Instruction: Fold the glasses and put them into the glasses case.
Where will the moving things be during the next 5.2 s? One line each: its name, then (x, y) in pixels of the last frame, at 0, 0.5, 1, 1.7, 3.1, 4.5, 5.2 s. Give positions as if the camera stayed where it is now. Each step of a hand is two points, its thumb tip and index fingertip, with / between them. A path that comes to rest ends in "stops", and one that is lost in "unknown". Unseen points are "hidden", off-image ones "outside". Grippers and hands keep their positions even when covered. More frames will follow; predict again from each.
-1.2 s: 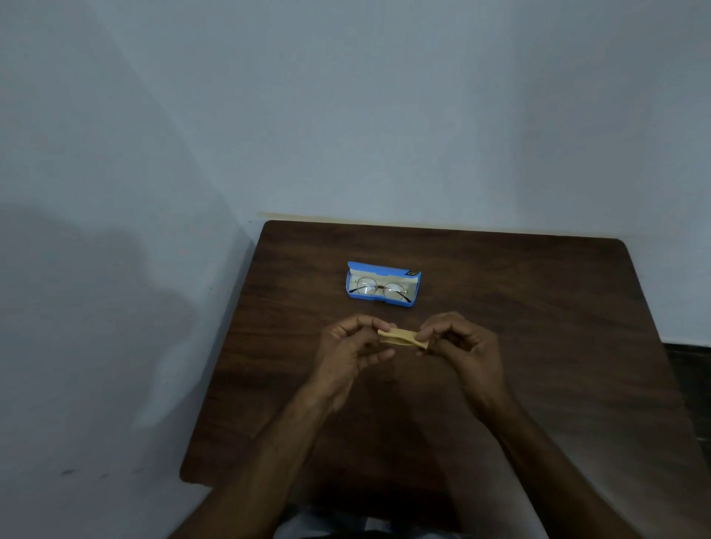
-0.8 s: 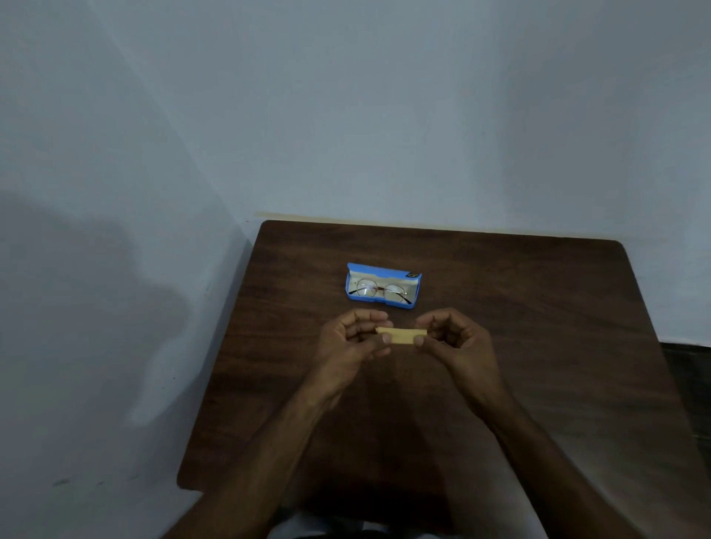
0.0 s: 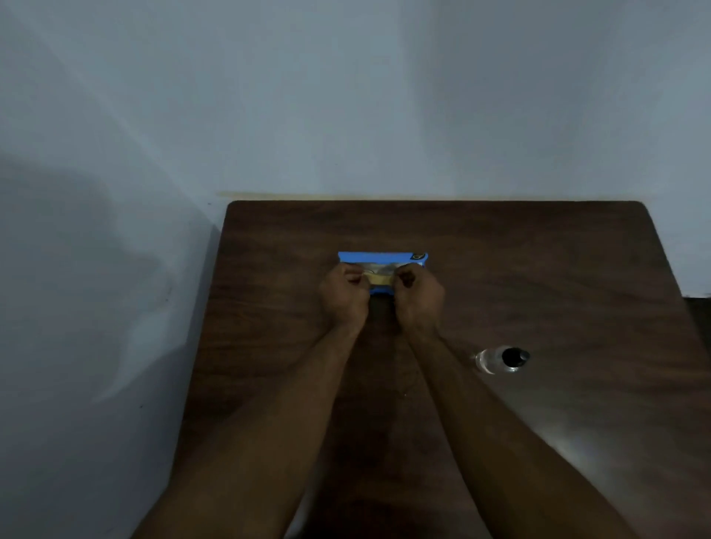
blue glasses case: (382, 273) (382, 273) (382, 273) (382, 276) (367, 217) stops
left hand: (365, 277)/(361, 271) (367, 285)/(367, 279) (367, 280)/(366, 276) (347, 248)/(342, 263) (337, 211)/(322, 202) (407, 339)/(391, 307) (407, 309)/(386, 277)
right hand: (400, 275)/(395, 275) (401, 284)/(400, 280) (398, 287)/(399, 283) (424, 243)/(417, 265) (405, 214)/(406, 210) (425, 377)/(429, 351) (482, 366)/(511, 348)

